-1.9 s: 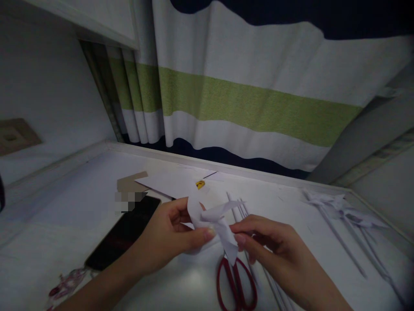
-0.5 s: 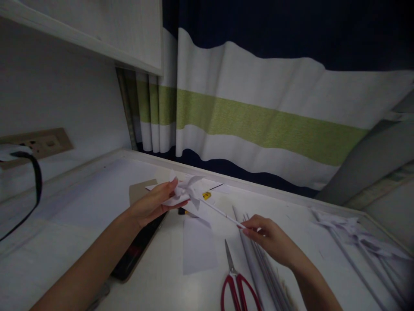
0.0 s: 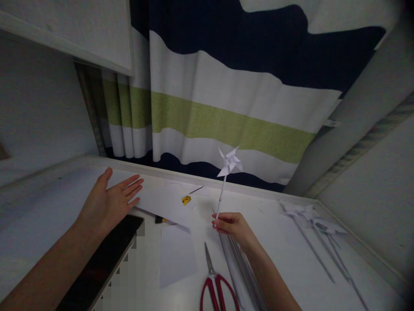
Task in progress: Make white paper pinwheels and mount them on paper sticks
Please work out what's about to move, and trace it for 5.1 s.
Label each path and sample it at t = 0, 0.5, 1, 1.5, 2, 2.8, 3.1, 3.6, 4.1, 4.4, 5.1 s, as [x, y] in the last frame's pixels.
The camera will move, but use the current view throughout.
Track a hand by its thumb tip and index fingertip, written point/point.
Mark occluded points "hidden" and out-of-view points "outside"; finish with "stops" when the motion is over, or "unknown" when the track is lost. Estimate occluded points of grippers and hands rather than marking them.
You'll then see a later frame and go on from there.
white paper pinwheel on a stick: [228, 168] [196, 177] [187, 181] [180, 186] [179, 185] [184, 182] [185, 183] [189, 179] [278, 195] [286, 210] [280, 212]
left hand: [115, 169]/[141, 176] [139, 180]/[140, 164] [163, 205]/[162, 176] [158, 195]/[161, 180] [156, 198]/[158, 195] [179, 219]/[184, 197] [183, 225]/[188, 201] [183, 231]/[192, 214] [182, 227]/[188, 214] stops
right hand: [214, 221]/[211, 217] [202, 240]/[200, 241] [196, 254]/[195, 258] [198, 259]/[200, 264] [199, 264]/[202, 268] [197, 271]/[196, 269] [194, 275]/[192, 274] [199, 249]/[197, 253] [292, 252]/[292, 248] [309, 263]/[311, 259] [316, 267]/[319, 265]

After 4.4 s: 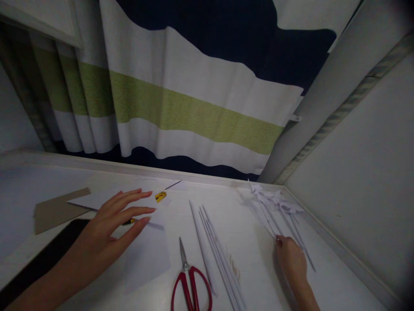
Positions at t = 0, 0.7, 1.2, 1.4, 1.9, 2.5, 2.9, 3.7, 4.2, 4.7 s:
small white paper sheet: [146, 257] [146, 257] [146, 257] [146, 257] [146, 257] [146, 278] [176, 279] outside outside outside
left hand: [146, 226]/[153, 214] [147, 227]/[153, 216] [154, 235]/[161, 230] [155, 264]/[164, 257] [144, 266]/[143, 230] [131, 256]/[129, 257] [158, 305]/[160, 279] outside/[171, 310] outside outside
right hand: [275, 241]/[276, 238] [280, 244]/[282, 242] [260, 236]/[261, 234] [253, 239]/[250, 235] [240, 259]/[235, 249] [192, 295]/[193, 267] [203, 277]/[204, 261] outside outside outside/[175, 307]

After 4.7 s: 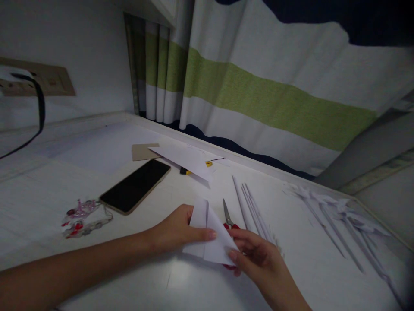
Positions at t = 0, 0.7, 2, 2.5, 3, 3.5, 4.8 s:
small white paper sheet: [210, 237] [208, 241] [221, 231] [222, 282] [224, 261] [212, 255] [213, 285]
left hand: [217, 237]/[219, 235] [217, 236]/[216, 239] [213, 210]/[218, 222] [222, 261]/[227, 268] [216, 217]/[225, 230] [221, 242]/[226, 233] [224, 266]/[228, 268]
right hand: [228, 253]/[225, 234] [225, 262]/[223, 244] [240, 239]/[226, 247] [232, 262]/[229, 236] [249, 255]/[237, 241] [231, 277]/[215, 262] [235, 248]/[229, 237]

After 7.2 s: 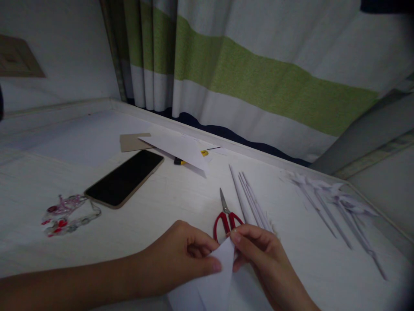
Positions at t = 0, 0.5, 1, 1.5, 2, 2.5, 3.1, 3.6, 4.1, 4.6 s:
small white paper sheet: [210, 285] [209, 285] [209, 285] [211, 286] [210, 285] [210, 284] [211, 280] [207, 274] [204, 277] [201, 265]
left hand: [224, 269]/[232, 262] [224, 268]/[233, 263] [224, 266]/[233, 262] [225, 275]/[236, 261] [225, 271]/[237, 260] [225, 271]/[237, 264] [226, 263]/[234, 257] [221, 253]/[226, 250] [218, 250]/[217, 251] [216, 232]/[212, 237]
right hand: [233, 235]/[230, 243] [232, 235]/[229, 244] [234, 230]/[230, 243] [235, 230]/[232, 243] [234, 229]/[232, 242] [232, 233]/[233, 256] [225, 237]/[233, 257] [217, 246]/[225, 284] [212, 254]/[232, 300] [210, 257]/[232, 306]

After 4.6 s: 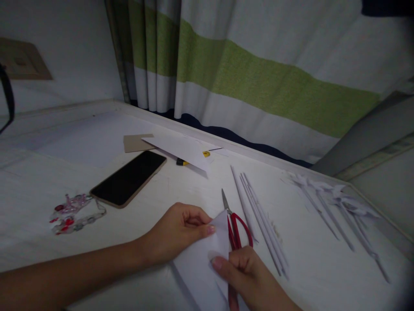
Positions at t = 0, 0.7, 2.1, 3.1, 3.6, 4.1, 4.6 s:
small white paper sheet: [204, 263] [203, 242] [209, 211] [194, 172] [197, 180] [202, 188] [203, 189]
red-handled scissors: [228, 213] [228, 213] [228, 213] [245, 195] [230, 232] [228, 235] [226, 234]
left hand: [218, 232]/[215, 237] [212, 214]/[210, 217] [210, 230]/[208, 244] [204, 190]/[209, 207] [209, 199]/[214, 217] [213, 211]/[218, 228] [212, 213]/[220, 229]
right hand: [212, 256]/[235, 304] [215, 249]/[224, 289] [232, 197]/[234, 193] [243, 206]/[238, 206] [253, 267]/[226, 249] [232, 250]/[221, 256] [247, 267]/[225, 254]

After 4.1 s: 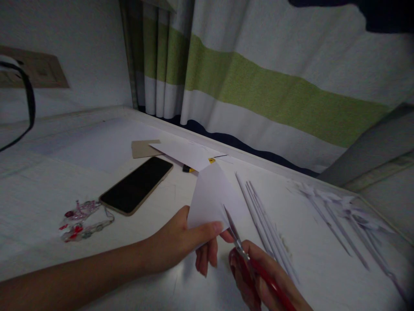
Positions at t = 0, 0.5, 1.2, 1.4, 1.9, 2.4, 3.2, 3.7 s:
left hand: [227, 224]/[231, 242] [225, 226]/[233, 243] [225, 226]/[231, 244] [224, 226]/[230, 245] [224, 226]/[229, 248] [225, 226]/[229, 249] stops
right hand: [245, 266]/[232, 272] [265, 288]/[238, 270] [260, 279]/[238, 275] [258, 283]/[240, 276] [253, 279]/[242, 277] [251, 282]/[239, 276] unknown

